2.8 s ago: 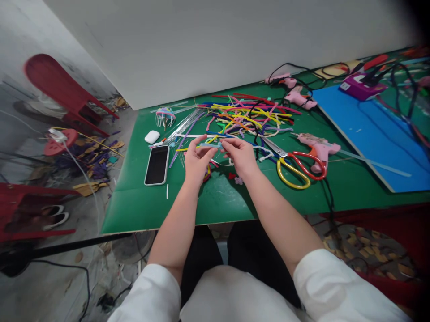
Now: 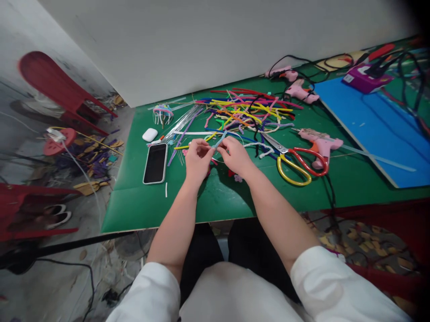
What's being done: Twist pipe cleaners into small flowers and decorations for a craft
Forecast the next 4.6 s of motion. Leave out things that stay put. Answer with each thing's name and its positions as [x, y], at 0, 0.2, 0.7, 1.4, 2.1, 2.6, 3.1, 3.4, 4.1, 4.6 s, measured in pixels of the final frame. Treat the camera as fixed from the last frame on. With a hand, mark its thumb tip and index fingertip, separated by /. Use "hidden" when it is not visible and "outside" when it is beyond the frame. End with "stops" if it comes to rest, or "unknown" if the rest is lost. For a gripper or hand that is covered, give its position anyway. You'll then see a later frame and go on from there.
left hand: [216, 149]/[208, 144] [214, 149]/[214, 142] [213, 146]/[211, 139] [213, 149]/[205, 133] [215, 147]/[203, 130] [214, 145]/[206, 135] [214, 146]/[213, 141] [212, 146]/[210, 143] [210, 145]/[210, 139] [211, 147]/[212, 138]
right hand: [218, 148]/[218, 152] [217, 148]/[216, 151] [214, 147]/[213, 148] [224, 137]/[221, 137] [214, 146]/[213, 145] stops

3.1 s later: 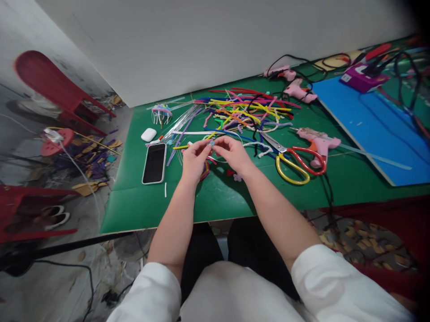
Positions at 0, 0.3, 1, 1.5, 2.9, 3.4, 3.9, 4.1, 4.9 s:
left hand: [213, 145]/[213, 141] [211, 145]/[210, 142] [210, 145]/[210, 138] [210, 146]/[211, 138] [213, 149]/[205, 132] [214, 149]/[202, 132] [214, 148]/[206, 134] stops

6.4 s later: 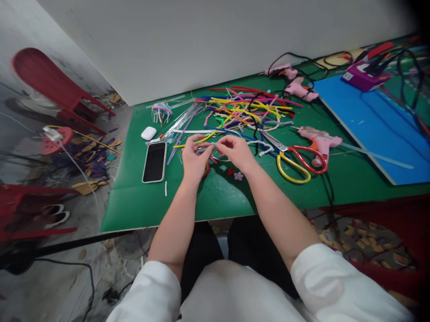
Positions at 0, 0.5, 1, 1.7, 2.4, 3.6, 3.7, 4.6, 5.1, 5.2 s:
left hand: [214, 148]/[204, 138] [215, 148]/[208, 135] [216, 148]/[209, 133] [213, 144]/[211, 142] [214, 145]/[214, 139] [215, 148]/[216, 146] [215, 148]/[217, 147] [214, 146]/[215, 144] stops

